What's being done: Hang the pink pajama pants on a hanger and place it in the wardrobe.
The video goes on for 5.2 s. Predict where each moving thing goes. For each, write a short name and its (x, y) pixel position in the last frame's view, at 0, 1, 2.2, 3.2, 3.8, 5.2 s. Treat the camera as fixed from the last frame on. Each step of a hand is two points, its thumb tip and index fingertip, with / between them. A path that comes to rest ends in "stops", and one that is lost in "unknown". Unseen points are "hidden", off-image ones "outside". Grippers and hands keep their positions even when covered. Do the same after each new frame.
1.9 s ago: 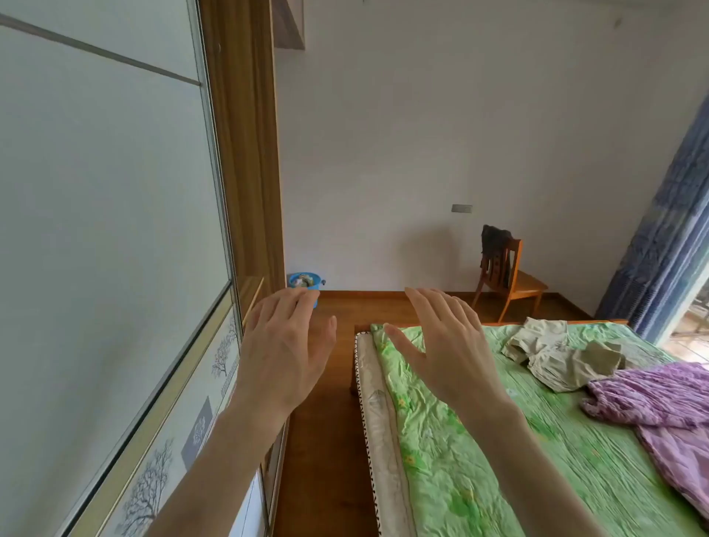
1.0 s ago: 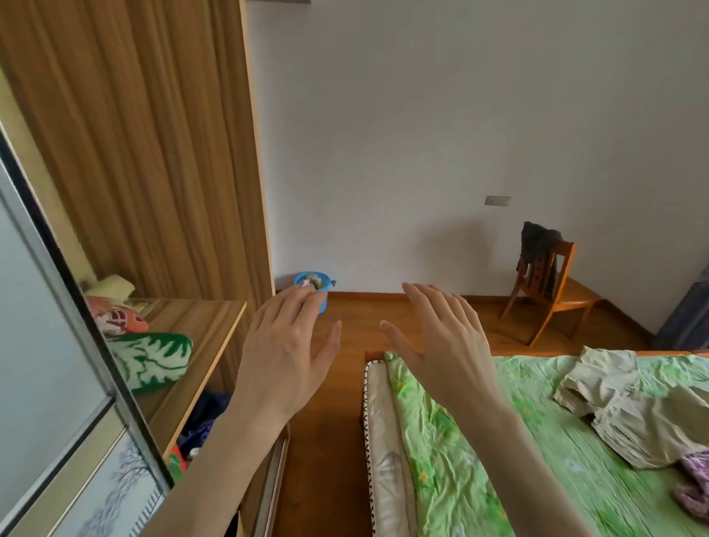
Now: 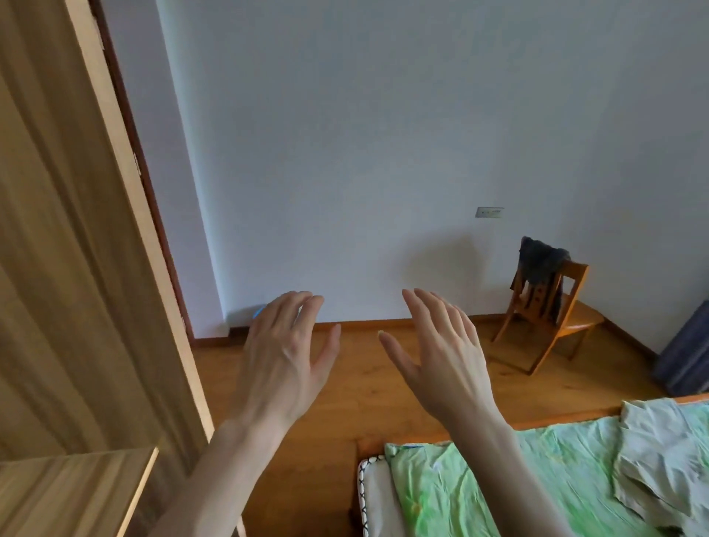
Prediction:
left hand: (331, 330)/(316, 304) (366, 216)/(359, 209) (458, 194)/(461, 193) (602, 207)/(606, 207) (682, 207)/(688, 205) outside
right hand: (385, 331)/(410, 293) (393, 220)/(409, 209) (474, 202)/(493, 200) (618, 212)/(642, 212) (699, 210)/outside outside

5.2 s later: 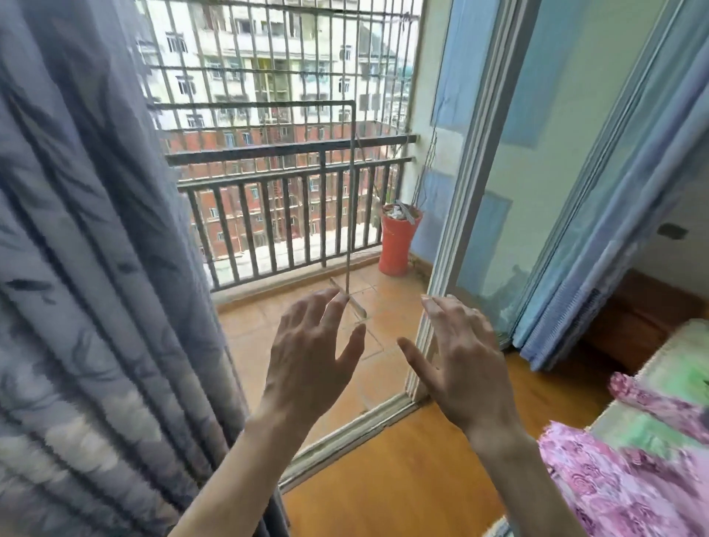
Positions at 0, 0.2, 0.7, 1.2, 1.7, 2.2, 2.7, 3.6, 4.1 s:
left hand: (357, 324)/(341, 297) (377, 279)/(367, 257) (446, 236)/(443, 221) (534, 222)/(531, 213) (605, 235)/(605, 228) outside outside outside outside
right hand: (404, 337)/(428, 301) (404, 282)/(429, 258) (475, 243)/(506, 233) (563, 233)/(592, 228) (634, 247)/(668, 249) outside outside outside outside

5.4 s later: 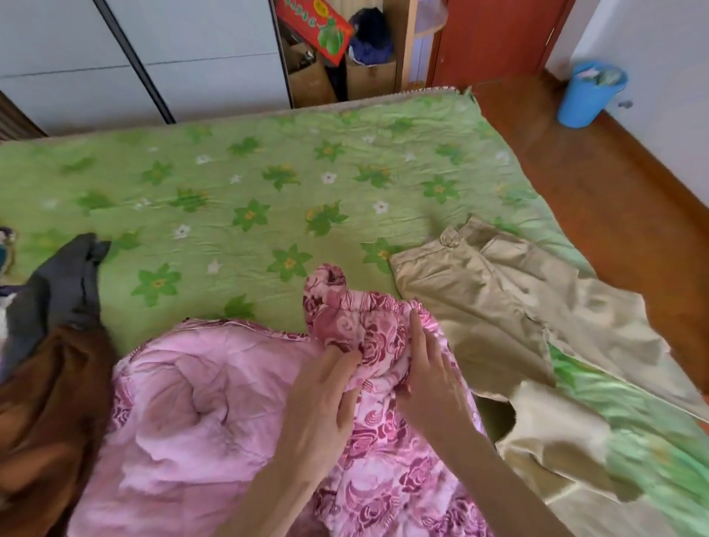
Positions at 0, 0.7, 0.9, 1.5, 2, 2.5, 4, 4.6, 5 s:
pink rose-print pajama pants: (388, 437) outside hidden hidden hidden hidden hidden hidden hidden
left hand: (349, 378)/(360, 354) outside unknown
right hand: (407, 383)/(419, 308) (528, 309)/(508, 283) unknown

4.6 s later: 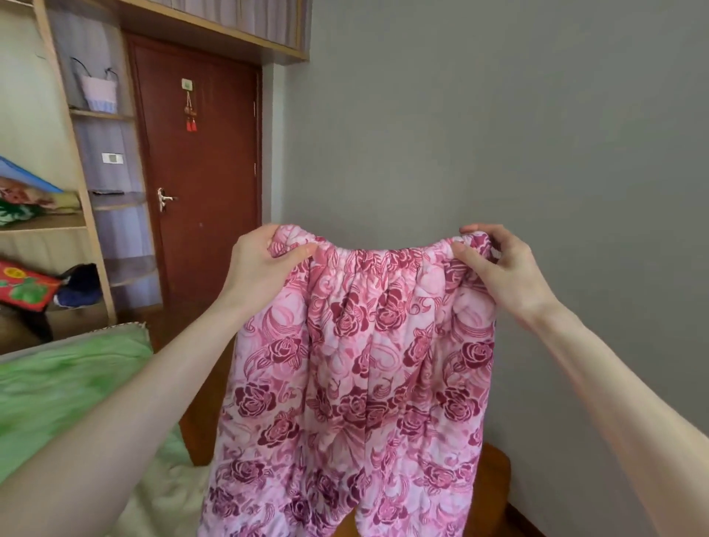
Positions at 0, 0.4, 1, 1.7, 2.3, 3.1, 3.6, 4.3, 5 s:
pink rose-print pajama pants: (360, 387) (352, 341) (364, 295) (356, 267) (284, 243) (240, 207) (215, 198) (161, 186) (109, 174)
left hand: (313, 246)/(305, 241) (311, 236)/(297, 224) (325, 229)/(316, 220) (312, 219)/(302, 213) (250, 202)/(241, 196) (208, 176)/(198, 172) (181, 170)/(173, 166) (125, 163)/(115, 160) (65, 152)/(53, 150)
right hand: (456, 246)/(461, 234) (417, 239)/(420, 231) (388, 226)/(387, 217) (366, 210)/(367, 206) (304, 195)/(305, 191) (254, 176)/(255, 172) (225, 165)/(226, 161) (169, 154)/(169, 150) (110, 148)/(110, 144)

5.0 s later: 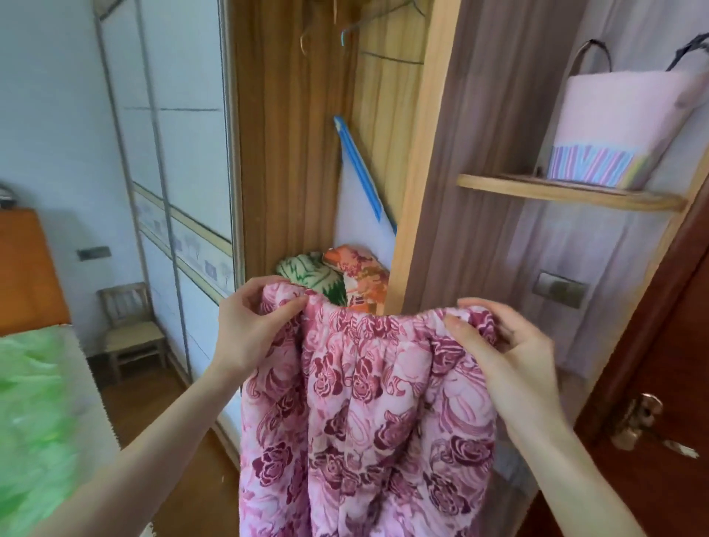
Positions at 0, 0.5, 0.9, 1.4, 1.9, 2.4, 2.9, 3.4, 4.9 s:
pink rose-print pajama pants: (366, 426) (340, 341) (286, 313) (276, 233) (294, 224) (292, 205) (294, 187) (295, 177) (285, 200)
blue wire hanger: (388, 33) (388, 33) (388, 33) (388, 33) (388, 33) (388, 33) (388, 33) (391, 35) (392, 159)
left hand: (305, 300)/(288, 284) (276, 250)/(259, 235) (239, 230)/(221, 218) (242, 185)/(235, 177) (266, 157)/(263, 152) (273, 144)/(270, 138) (293, 130)/(291, 123) (301, 119)/(302, 117) (294, 144)/(298, 139)
right hand: (448, 322)/(458, 304) (386, 257)/(389, 248) (326, 227)/(330, 223) (325, 186)/(330, 179) (347, 172)/(353, 165) (340, 158)/(346, 152) (349, 50)/(362, 70) (365, 11)/(357, 15) (367, 129)/(365, 137)

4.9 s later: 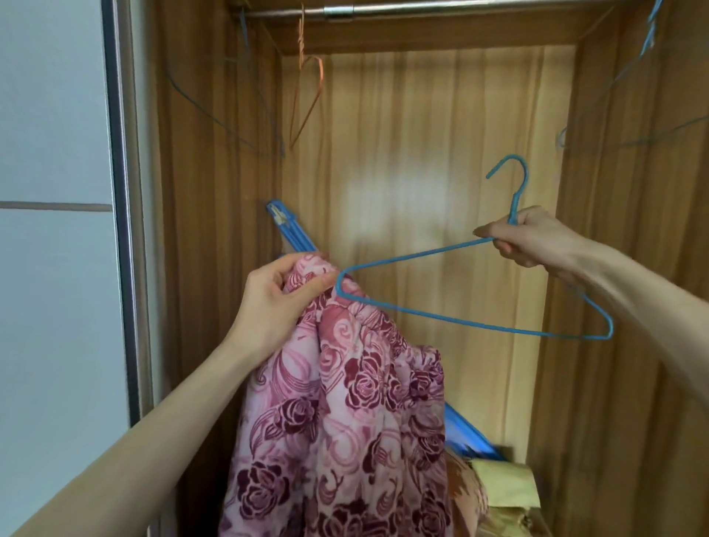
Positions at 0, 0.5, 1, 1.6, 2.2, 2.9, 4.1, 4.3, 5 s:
pink rose-print pajama pants: (338, 415) (329, 434) (334, 443) (354, 481) (339, 489) (343, 483) (410, 490) (443, 444) (520, 319)
blue wire hanger: (493, 277) (497, 266) (509, 265) (437, 314) (425, 296) (385, 292) (402, 314) (440, 251) (511, 120)
left hand: (329, 277)/(325, 262) (317, 286)/(317, 271) (319, 291)/(323, 278) (366, 325)/(364, 322) (360, 303)/(337, 324) (316, 293)/(297, 332) (342, 304)/(303, 346) (379, 241)/(328, 282) (441, 130)/(413, 164)
right hand: (482, 237)/(501, 253) (477, 227)/(515, 237) (478, 232)/(519, 233) (395, 277)/(431, 287) (405, 382)/(413, 379) (473, 391)/(468, 399) (477, 369)/(487, 353) (499, 280)/(513, 288) (581, 120)/(615, 135)

